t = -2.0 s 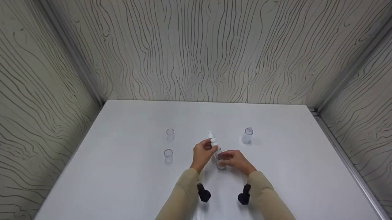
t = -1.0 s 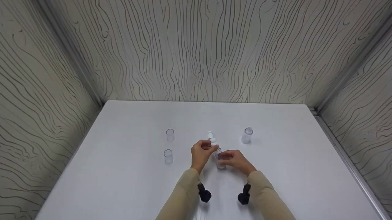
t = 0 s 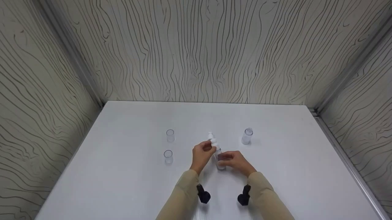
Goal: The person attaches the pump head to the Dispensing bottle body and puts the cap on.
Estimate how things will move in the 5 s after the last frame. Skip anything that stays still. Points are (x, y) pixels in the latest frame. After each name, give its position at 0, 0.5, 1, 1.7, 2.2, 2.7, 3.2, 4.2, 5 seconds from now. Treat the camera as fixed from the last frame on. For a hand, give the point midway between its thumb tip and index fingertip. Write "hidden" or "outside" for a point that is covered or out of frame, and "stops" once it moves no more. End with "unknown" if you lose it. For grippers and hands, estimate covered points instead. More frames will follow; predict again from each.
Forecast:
left hand: (219, 149) (220, 149) (220, 149) (220, 149) (220, 149) (219, 150) (211, 148) (191, 143) (177, 146)

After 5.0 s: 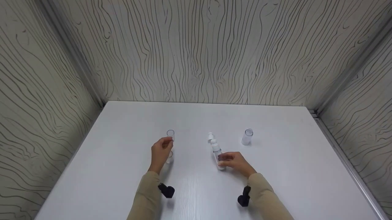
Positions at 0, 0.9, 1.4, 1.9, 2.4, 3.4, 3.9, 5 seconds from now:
clear plastic cap: (170, 158) (170, 158) (168, 157) (168, 157) (168, 156) (171, 153) (173, 151) (182, 144)
left hand: (177, 146) (176, 155) (176, 160) (175, 160) (175, 161) (176, 157) (179, 155) (189, 148)

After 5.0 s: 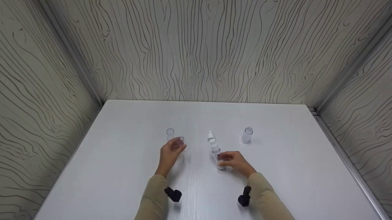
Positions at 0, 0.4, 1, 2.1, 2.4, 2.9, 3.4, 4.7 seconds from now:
clear plastic cap: (181, 143) (185, 141) (192, 138) (200, 138) (200, 138) (202, 140) (203, 141) (206, 146)
left hand: (189, 147) (192, 145) (198, 143) (204, 141) (206, 142) (208, 143) (207, 144) (211, 148)

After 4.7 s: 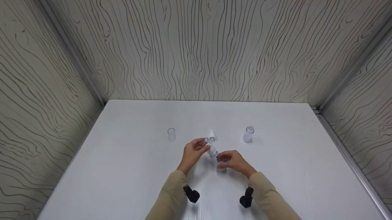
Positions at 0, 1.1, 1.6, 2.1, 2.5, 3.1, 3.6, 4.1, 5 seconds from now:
clear dispensing bottle body: (219, 161) (217, 160) (216, 161) (216, 161) (216, 161) (215, 159) (217, 160) (219, 159) (220, 153)
white pump head: (211, 150) (209, 149) (208, 149) (207, 149) (207, 149) (207, 146) (209, 147) (211, 146) (216, 141)
clear plastic cap: (208, 145) (208, 146) (207, 147) (207, 147) (207, 147) (207, 144) (209, 145) (210, 144) (215, 139)
left hand: (213, 147) (213, 150) (213, 151) (212, 152) (213, 152) (212, 149) (214, 151) (216, 148) (213, 157)
right hand: (221, 167) (219, 166) (219, 166) (218, 166) (217, 166) (216, 163) (219, 164) (220, 162) (224, 158)

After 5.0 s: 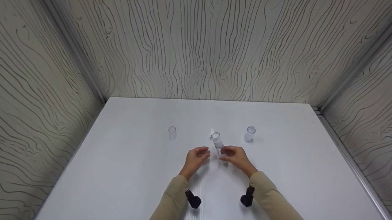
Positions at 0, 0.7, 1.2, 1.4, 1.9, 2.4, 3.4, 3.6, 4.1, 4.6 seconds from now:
clear dispensing bottle body: (221, 152) (226, 152) (229, 150) (230, 149) (231, 146) stops
white pump head: (217, 141) (223, 138) (229, 136) (230, 136) (233, 134) stops
clear plastic cap: (216, 139) (223, 136) (229, 134) (230, 133) (234, 132) stops
left hand: (214, 156) (210, 159) (208, 159) (208, 160) (209, 161) (209, 161) (210, 158) (211, 157) (215, 151) (217, 144)
right hand: (225, 158) (228, 156) (232, 154) (233, 153) (235, 150) (236, 149) (239, 151) (241, 151) (249, 151) (254, 146)

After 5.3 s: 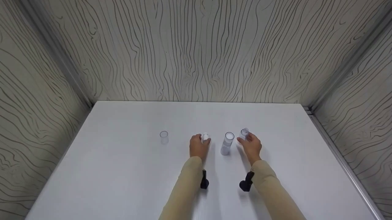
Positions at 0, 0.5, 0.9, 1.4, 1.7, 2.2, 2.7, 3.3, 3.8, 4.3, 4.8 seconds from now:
white pump head: (205, 137) (205, 136) (205, 137) (205, 139) (205, 140) (201, 141) (196, 144) (192, 146) (190, 147) stops
clear dispensing bottle body: (244, 135) (243, 136) (243, 136) (242, 137) (243, 138) (242, 140) (242, 143) (240, 146) (237, 153) (229, 159) (217, 161)
left hand: (211, 142) (211, 142) (209, 142) (209, 145) (209, 147) (205, 148) (200, 152) (197, 153) (195, 154) stops
right hand: (248, 141) (248, 141) (248, 141) (247, 141) (248, 142) (247, 143) (247, 146) (245, 149) (240, 156) (231, 162) (219, 164)

